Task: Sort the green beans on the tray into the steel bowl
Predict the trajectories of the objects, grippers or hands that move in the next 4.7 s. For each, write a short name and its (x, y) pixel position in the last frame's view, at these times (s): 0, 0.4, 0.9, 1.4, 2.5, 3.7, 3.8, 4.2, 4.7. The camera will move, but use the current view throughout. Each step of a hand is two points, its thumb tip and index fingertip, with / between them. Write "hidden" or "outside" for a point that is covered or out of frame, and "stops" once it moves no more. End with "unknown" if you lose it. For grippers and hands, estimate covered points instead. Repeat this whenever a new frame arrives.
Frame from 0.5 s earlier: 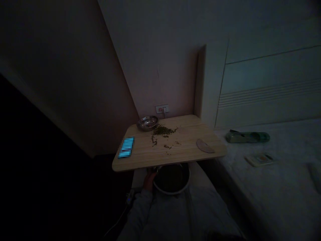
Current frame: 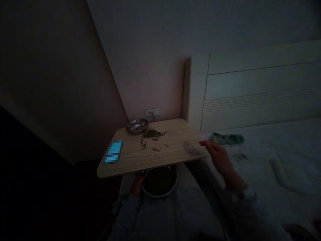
clear plastic semicircular scraper: (191, 148) (187, 150) (175, 147) (164, 151) (164, 153) stops
right hand: (201, 146)/(196, 146) (187, 159)/(186, 154) (183, 148)/(180, 147) (171, 149)/(169, 148) (170, 152)/(167, 151) stops

